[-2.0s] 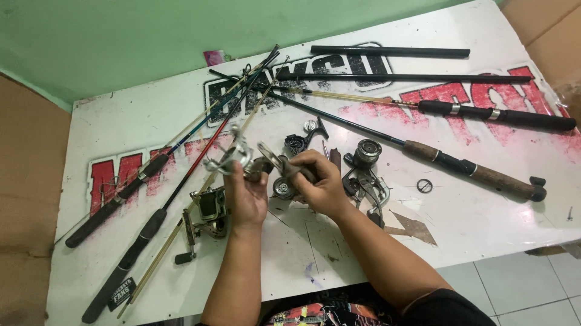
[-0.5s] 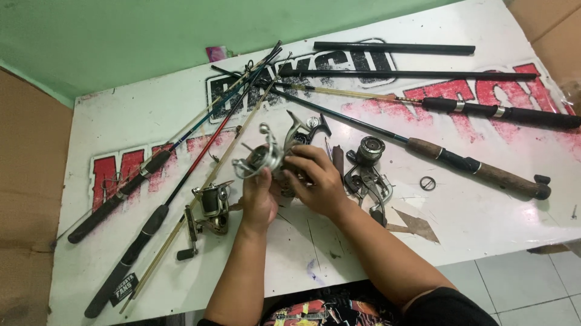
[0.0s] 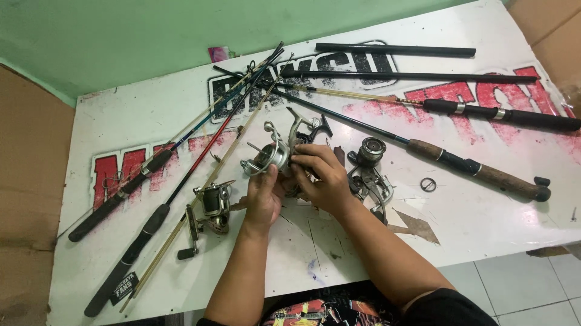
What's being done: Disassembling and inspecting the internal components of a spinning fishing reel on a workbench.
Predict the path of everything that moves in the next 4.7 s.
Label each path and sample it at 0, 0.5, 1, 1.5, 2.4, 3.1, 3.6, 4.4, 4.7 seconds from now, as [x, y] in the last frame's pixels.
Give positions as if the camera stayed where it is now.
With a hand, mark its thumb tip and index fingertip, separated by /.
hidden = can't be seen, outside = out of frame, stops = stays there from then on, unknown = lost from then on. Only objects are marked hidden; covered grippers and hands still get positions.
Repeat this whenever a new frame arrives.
small dark-handled tool: [306, 173] [301, 174] [307, 170] [304, 172] [307, 171] [296, 182] [297, 181] [293, 183] [298, 182]
left hand: [276, 169]/[276, 148] [272, 170]/[272, 145] [281, 174]/[274, 149] [281, 173]/[270, 147] [284, 175]/[274, 152] [282, 168]/[268, 152] [278, 166]/[266, 154] stops
right hand: [294, 163]/[291, 158] [290, 168]/[287, 160] [297, 161]/[294, 154] [291, 165]/[289, 158] [298, 161]/[294, 154] [285, 173]/[282, 170] [286, 171]/[283, 168] [283, 176]/[279, 172] [286, 173]/[283, 169]

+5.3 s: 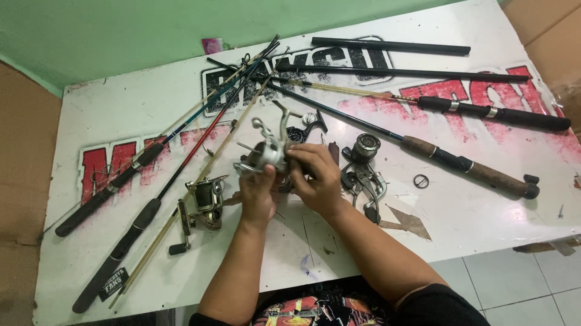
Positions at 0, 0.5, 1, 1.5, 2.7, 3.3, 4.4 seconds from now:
silver spinning reel: [272, 155] [270, 157] [267, 160] [266, 165] [266, 157] stops
small dark-handled tool: [303, 171] [302, 172] [302, 166] [290, 177] [287, 185] [293, 176] [296, 176]
left hand: [276, 164]/[272, 146] [271, 167]/[273, 150] [257, 166]/[254, 146] [261, 159]/[263, 140] [265, 175]/[271, 147] [272, 165]/[271, 140] [266, 172]/[262, 147]
right hand: [290, 159]/[287, 154] [290, 165]/[285, 160] [289, 163]/[289, 153] [278, 170]/[274, 162] [276, 177]/[269, 172] [282, 166]/[277, 159] [283, 169]/[284, 161]

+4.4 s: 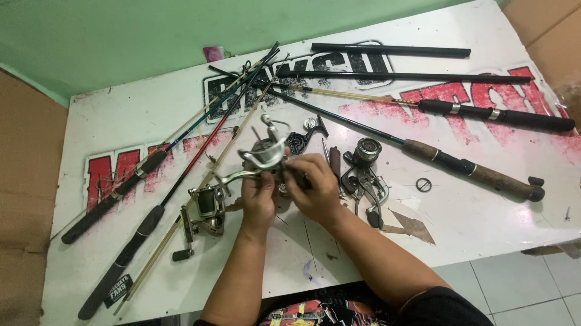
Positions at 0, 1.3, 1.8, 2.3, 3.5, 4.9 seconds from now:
silver spinning reel: [268, 161] [270, 162] [273, 162] [270, 162] [280, 170] [271, 171]
left hand: [268, 174]/[265, 149] [267, 171]/[265, 151] [268, 171]/[267, 149] [268, 172]/[265, 149] [278, 179]/[273, 158] [252, 165]/[272, 149]

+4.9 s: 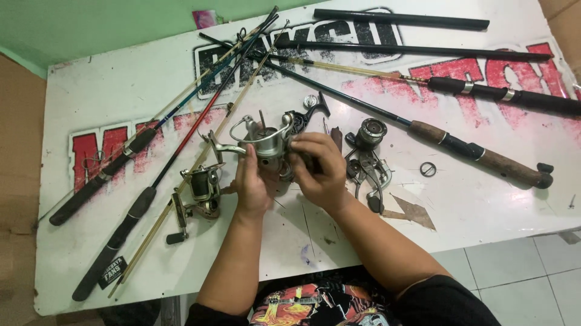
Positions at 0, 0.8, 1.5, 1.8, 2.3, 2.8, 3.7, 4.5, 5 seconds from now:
silver spinning reel: [268, 153] [269, 139] [273, 140] [273, 140] [274, 141] [278, 143] [280, 144] [273, 141] [274, 143]
left hand: [248, 146]/[269, 128] [259, 144]/[262, 129] [265, 146]/[269, 121] [259, 147]/[266, 123] [262, 148]/[270, 124] [267, 148]/[275, 124] [268, 148]/[278, 124] [264, 151]/[272, 124] [266, 154]/[273, 125]
right hand: [292, 153]/[292, 145] [288, 153]/[287, 150] [290, 147]/[286, 140] [294, 143]/[288, 137] [290, 150]/[286, 144] [295, 146]/[291, 141] [301, 139]/[297, 137] [287, 152]/[283, 149] [287, 150]/[287, 147]

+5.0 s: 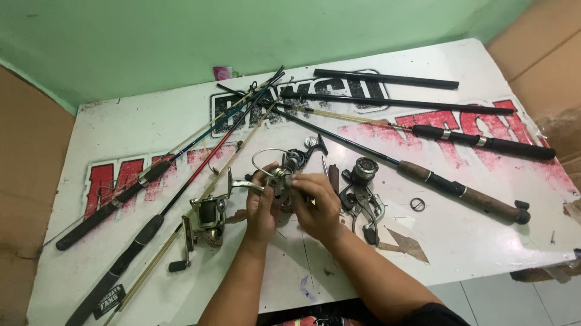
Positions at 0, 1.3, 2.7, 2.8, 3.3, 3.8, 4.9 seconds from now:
small dark-handled tool: [304, 194] [304, 193] [298, 202] [298, 197] [295, 204] [294, 198] [293, 209]
left hand: [270, 189]/[276, 165] [275, 194]/[270, 167] [276, 192]/[269, 166] [273, 194]/[265, 165] [273, 191]/[267, 167] [271, 193]/[263, 165] [272, 195]/[266, 170]
right hand: [289, 186]/[289, 183] [292, 181]/[290, 179] [286, 191]/[283, 186] [288, 189]/[282, 185] [285, 196]/[280, 194] [288, 190]/[280, 185] [284, 198]/[277, 197]

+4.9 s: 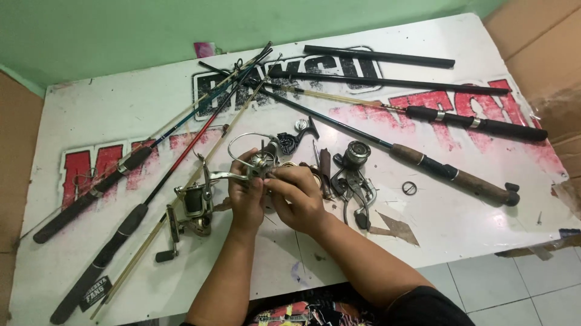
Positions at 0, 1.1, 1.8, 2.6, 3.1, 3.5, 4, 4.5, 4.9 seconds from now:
small dark-handled tool: [281, 195] [291, 182] [285, 192] [295, 181] [289, 191] [293, 181] [288, 191] [291, 185] [296, 183]
left hand: [260, 181]/[253, 154] [261, 186]/[255, 153] [262, 182]/[259, 154] [264, 181]/[263, 151] [263, 179]/[262, 150] [266, 182]/[261, 150] [269, 178]/[266, 152] [270, 181]/[267, 151] [274, 180]/[270, 150]
right hand: [272, 184]/[264, 182] [279, 174]/[273, 171] [276, 182]/[270, 180] [285, 170]/[280, 172] [277, 182]/[274, 180] [277, 173]/[276, 169] [276, 180]/[271, 179] [278, 176]/[276, 173] [281, 173]/[279, 171]

